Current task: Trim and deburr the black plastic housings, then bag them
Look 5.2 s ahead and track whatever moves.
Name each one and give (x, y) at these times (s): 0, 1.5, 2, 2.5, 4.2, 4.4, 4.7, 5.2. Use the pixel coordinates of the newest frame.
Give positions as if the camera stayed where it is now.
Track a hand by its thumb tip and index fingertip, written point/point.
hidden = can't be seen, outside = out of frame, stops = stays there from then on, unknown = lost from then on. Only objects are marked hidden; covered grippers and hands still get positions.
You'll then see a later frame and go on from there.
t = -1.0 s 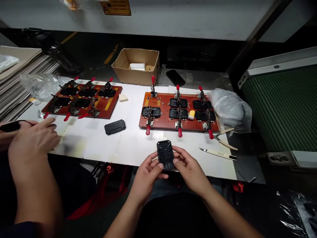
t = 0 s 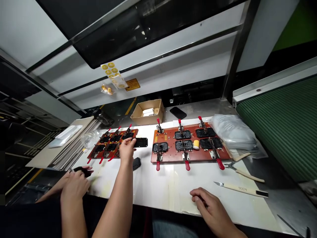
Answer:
black plastic housing: (141, 142) (162, 137) stops
black plastic housing: (160, 147) (160, 147) (160, 147) (160, 147) hidden (193, 206) (186, 206) (178, 215)
cream-handled flush cutters: (238, 167) (238, 167) (238, 167) (238, 167) (238, 167) (240, 166) (228, 206) (195, 224)
left hand: (135, 138)/(133, 138) (161, 120)/(160, 124) (154, 118)/(154, 121) (142, 177)/(145, 175) unknown

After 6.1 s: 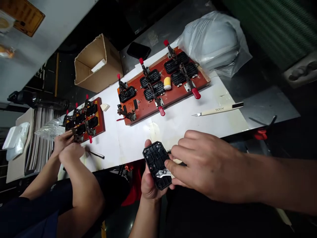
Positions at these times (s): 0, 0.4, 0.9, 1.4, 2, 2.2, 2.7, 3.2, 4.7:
black plastic housing: (158, 165) (160, 153) (155, 152) (163, 140) (163, 141) (143, 136) outside (152, 144) (181, 153)
cream-handled flush cutters: (169, 171) (212, 97) (219, 93) stops
cream-handled craft knife: (218, 110) (218, 110) (208, 114) (174, 150) (181, 139) (199, 132) (207, 117) (192, 126) (208, 126)
left hand: (150, 174)/(148, 142) (158, 155)/(154, 136) (159, 159)/(157, 138) (159, 143)/(169, 137) (160, 141)/(167, 132) (138, 135)/(146, 125) outside (164, 152)/(154, 133) (186, 162)/(174, 135)
right hand: (175, 174)/(174, 168) (213, 103)/(211, 94) (212, 118)/(208, 112) (171, 154)/(168, 152) (177, 143)/(174, 141) (188, 132)/(187, 131) (198, 121)/(195, 118) (194, 132)/(185, 120) (193, 132)/(197, 132)

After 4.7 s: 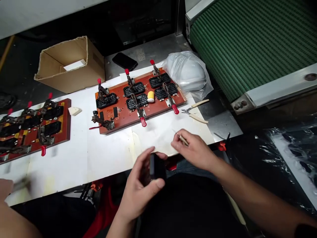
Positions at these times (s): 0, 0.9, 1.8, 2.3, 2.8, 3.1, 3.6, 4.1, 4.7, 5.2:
black plastic housing: (157, 168) (153, 161) (156, 168) (131, 156) (136, 150) (149, 148) (149, 146) (150, 146) (149, 147) (153, 146)
cream-handled craft knife: (183, 139) (165, 168) (179, 128) stops
yellow and white cylindrical tool: (151, 97) (151, 97) (151, 97) (147, 96) (157, 136) (165, 144) (159, 141) (160, 135) (159, 144) (166, 148)
left hand: (162, 177)/(153, 149) (159, 170)/(154, 149) (161, 176)/(158, 153) (135, 157)/(129, 144) (144, 159)/(131, 140) (158, 159)/(145, 136) (155, 155)/(146, 138) (155, 156)/(147, 139) (154, 156)/(147, 140) (157, 156)/(150, 138)
right hand: (170, 145)/(174, 145) (171, 171)/(159, 161) (176, 131)/(174, 129) (142, 100)/(146, 99) (151, 142)/(143, 134) (162, 151)/(155, 139) (151, 142)/(148, 137) (150, 139)/(148, 133) (155, 146)/(148, 145) (161, 150)/(154, 148)

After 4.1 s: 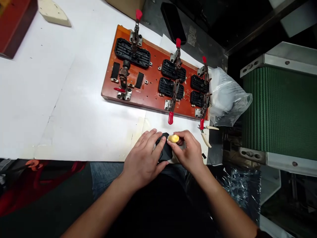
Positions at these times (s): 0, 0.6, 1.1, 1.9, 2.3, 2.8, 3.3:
black plastic housing: (164, 147) (164, 149) (170, 149) (169, 149) (169, 147) (168, 148) (170, 150)
yellow and white cylindrical tool: (173, 139) (172, 149) (176, 156) (174, 151) (173, 142) (174, 156) (177, 155)
left hand: (165, 160)/(166, 139) (165, 160)/(167, 140) (168, 161)/(173, 141) stops
right hand: (171, 141)/(173, 135) (176, 152)/(172, 148) (179, 159)/(174, 154) (180, 155)/(177, 150) (180, 150)/(177, 146) (180, 157)/(175, 153) (178, 155)/(175, 149)

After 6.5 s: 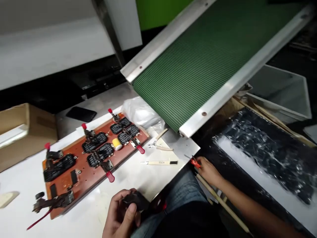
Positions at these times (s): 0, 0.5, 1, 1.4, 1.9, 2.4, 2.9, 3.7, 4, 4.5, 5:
black plastic housing: hidden (122, 207) (86, 236) outside outside outside outside outside outside outside outside
small clear plastic bag: hidden hidden hidden hidden hidden hidden (135, 150) outside outside outside (102, 223)
right hand: (199, 167)/(195, 163) (142, 130)/(139, 127) (132, 120)/(138, 121) (137, 120)/(141, 122) (135, 125)/(142, 126) (137, 130)/(140, 130) (134, 145)/(134, 142) outside outside outside/(103, 231) (120, 236)/(117, 228)

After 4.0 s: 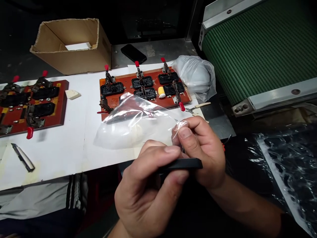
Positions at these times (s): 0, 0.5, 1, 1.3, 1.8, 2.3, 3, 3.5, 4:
black plastic housing: (179, 165) (165, 150) (165, 163) (164, 158) (169, 161) (171, 156) (182, 186) (173, 158) (175, 165)
small clear plastic bag: (139, 123) (141, 129) (156, 128) (166, 131) (168, 138) (176, 138) (170, 160) (173, 151) (175, 158)
left hand: (182, 173)/(179, 155) (169, 155)/(163, 145) (166, 157)/(164, 144) (166, 154)/(162, 143) (173, 151)/(170, 142) (177, 147)/(167, 135) (186, 188)/(165, 166) (172, 165)/(167, 160) (175, 190)/(167, 163)
right hand: (181, 131)/(179, 135) (174, 129)/(175, 124) (172, 141)/(166, 138) (179, 133)/(179, 134) (181, 137)/(180, 139) (185, 136)/(186, 135) (189, 163)/(182, 163) (185, 169)/(177, 164) (182, 167)/(175, 166)

